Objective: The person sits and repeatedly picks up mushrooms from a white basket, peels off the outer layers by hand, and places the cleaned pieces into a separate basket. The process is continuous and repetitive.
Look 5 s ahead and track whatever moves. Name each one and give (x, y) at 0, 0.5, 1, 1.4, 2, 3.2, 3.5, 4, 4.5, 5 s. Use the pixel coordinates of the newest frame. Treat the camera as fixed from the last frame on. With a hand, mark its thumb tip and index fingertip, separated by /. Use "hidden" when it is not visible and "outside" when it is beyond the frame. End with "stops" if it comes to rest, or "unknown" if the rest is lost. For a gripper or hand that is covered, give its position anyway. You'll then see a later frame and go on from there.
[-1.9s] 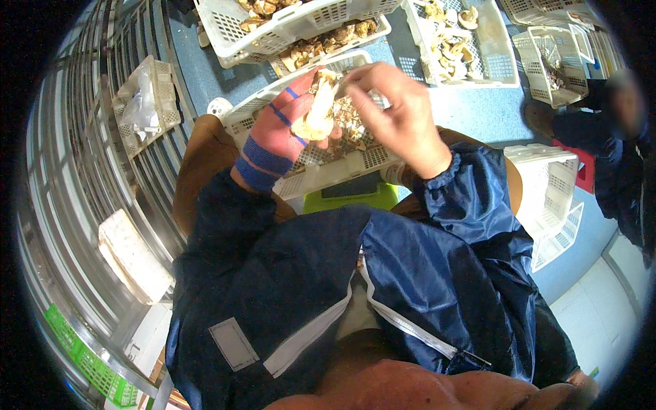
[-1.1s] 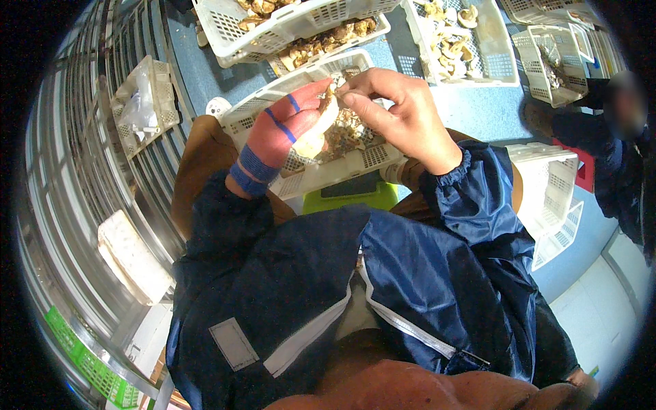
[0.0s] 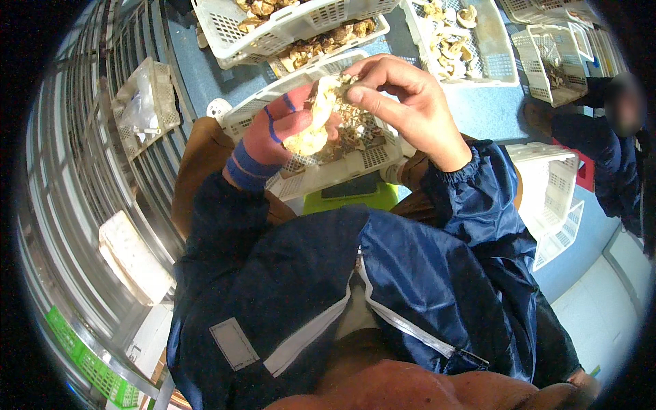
pale slender mushroom: (318, 116) (310, 108) (317, 119) (315, 111) (308, 107) (318, 105) (323, 109) (322, 111) (314, 109) (319, 111)
small metal blade: (344, 90) (347, 85) (350, 82) (351, 80) (354, 77) (360, 65) (332, 105) (362, 64) (327, 118) (327, 124)
left hand: (305, 113)/(335, 91) (296, 100)/(325, 84) (308, 102)/(322, 80) (312, 106)/(322, 82) (309, 111)/(318, 79) (309, 110)/(319, 72) (317, 114)/(320, 71) (315, 119)/(329, 83) (319, 119)/(323, 84) (307, 118)/(318, 93)
right hand: (353, 94)/(365, 95) (354, 95)/(361, 96) (335, 137)/(337, 130) (340, 109)/(348, 106) (371, 85)/(379, 84) (368, 79)/(374, 77) (341, 113)/(347, 106) (369, 75)/(374, 77) (339, 128)/(343, 122) (341, 137)/(347, 128)

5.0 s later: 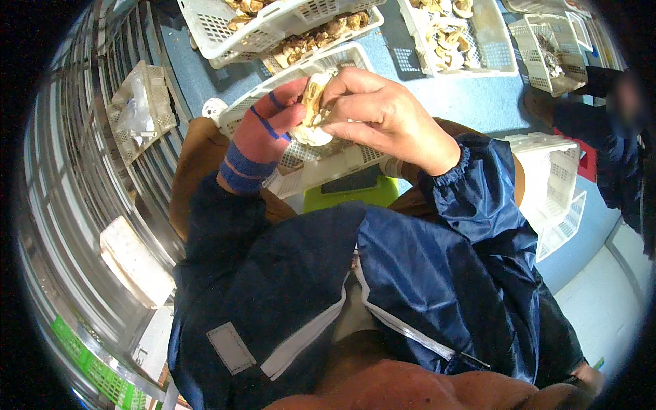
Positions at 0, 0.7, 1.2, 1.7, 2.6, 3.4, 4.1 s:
pale slender mushroom: (313, 108) (304, 106) (317, 109) (296, 106) (309, 111) (299, 115) hidden
small metal blade: (320, 121) (367, 52) (326, 91) (332, 85) (342, 74) (347, 71) hidden
left hand: (301, 115)/(311, 88) (310, 119)/(312, 81) (322, 122)/(323, 93) (278, 85)/(311, 73) (312, 116)/(315, 98) (297, 101)/(314, 87) (352, 47)/(352, 22)
right hand: (334, 134)/(340, 124) (371, 67)/(378, 65) (337, 102)/(346, 95) (345, 104)/(356, 98) (348, 86)/(357, 81) (350, 83)/(359, 82) (323, 127)/(327, 119)

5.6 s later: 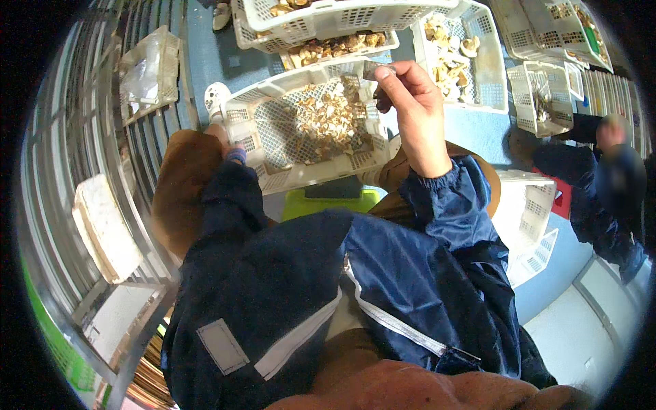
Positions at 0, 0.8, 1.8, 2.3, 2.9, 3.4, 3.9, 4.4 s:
broad-capped brown mushroom: hidden hidden hidden outside outside (290, 67) (296, 75) (310, 80)
small metal blade: (372, 72) (405, 76) hidden hidden hidden (361, 55) (316, 63) (328, 64)
left hand: (239, 141)/(231, 135) (265, 112)/(253, 105) outside (378, 6)/outside outside (277, 75)/(305, 36) (282, 89)/(303, 46) (296, 92)/(320, 54)
right hand: (378, 73)/(375, 77) (412, 82)/(408, 77) (337, 97)/(348, 95) (334, 103)/(345, 102) (339, 94)/(348, 91) (368, 63)/(368, 69) (322, 74)/(334, 72) (337, 76)/(347, 77)

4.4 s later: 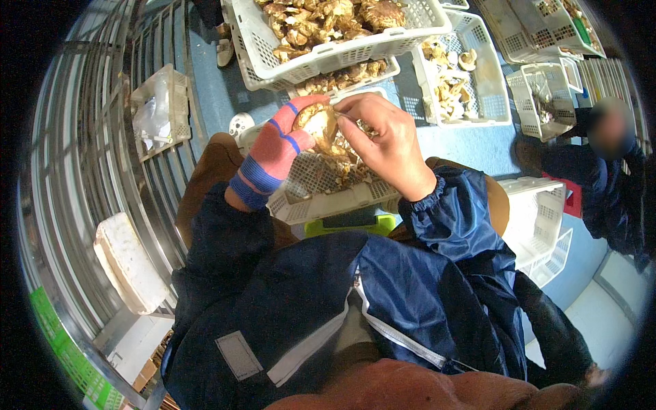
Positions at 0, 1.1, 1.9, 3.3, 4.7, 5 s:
broad-capped brown mushroom: (319, 126) (317, 122) (321, 119) (313, 107) (307, 122) (311, 123)
small metal blade: (334, 112) (354, 109) (335, 121) (334, 122) (348, 126) (339, 131)
left hand: (308, 139)/(325, 99) (300, 138)/(322, 100) (316, 138)/(313, 94) (311, 118)/(310, 95) (308, 141)/(317, 101) (309, 132)/(319, 91)
right hand: (344, 123)/(354, 122) (363, 108)/(362, 112) (341, 132)/(347, 120) (340, 129)/(351, 123) (357, 134)/(364, 128) (349, 140)/(356, 136)

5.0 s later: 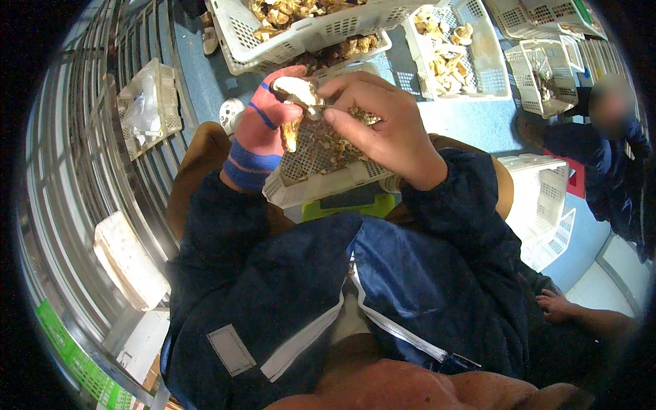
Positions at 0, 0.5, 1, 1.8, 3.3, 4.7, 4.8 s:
broad-capped brown mushroom: (295, 101) (297, 101) (297, 101) (301, 103) (315, 106) stops
small metal blade: (322, 108) (327, 104) (325, 105) (325, 117) (365, 86) (340, 110) (339, 112)
left hand: (292, 111)/(302, 68) (298, 110)/(300, 68) (303, 114)/(303, 65) (302, 122)/(308, 65) (312, 118)/(324, 79) (303, 117)/(314, 75) (302, 121)/(319, 78)
right hand: (333, 116)/(340, 112) (337, 112)/(346, 108) (335, 115)/(342, 110) (336, 126)/(346, 126) (366, 90)/(369, 93) (349, 119)/(363, 116) (347, 119)/(361, 118)

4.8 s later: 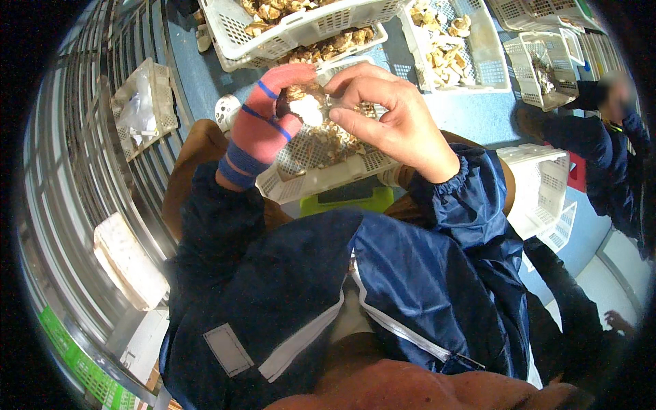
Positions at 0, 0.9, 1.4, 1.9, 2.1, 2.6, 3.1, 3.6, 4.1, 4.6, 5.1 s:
broad-capped brown mushroom: (303, 106) (303, 109) (301, 108) (296, 99) (295, 99) (300, 104) (307, 111) (307, 106) (309, 105) (306, 85) (320, 91)
small metal blade: (329, 108) (347, 87) (329, 107) (356, 77) (331, 105) (329, 105) (329, 110) (347, 90) (345, 87) (332, 92) (338, 90)
left hand: (293, 117)/(309, 72) (304, 116)/(312, 72) (301, 112)/(311, 68) (291, 98)/(307, 58) (291, 96)/(305, 59) (293, 116)/(315, 73) (302, 114)/(316, 68) (298, 113)/(314, 68) (303, 115)/(314, 70) (293, 81)/(311, 66) (307, 89)/(325, 75)
right hand: (338, 114)/(353, 113) (353, 92)/(365, 99) (339, 114)/(345, 113) (359, 89)/(367, 93) (340, 113)/(353, 114) (338, 109)/(345, 106) (337, 116)/(350, 114) (352, 100)/(364, 101) (353, 96)/(360, 98) (337, 109)/(349, 107) (346, 100)/(359, 95)

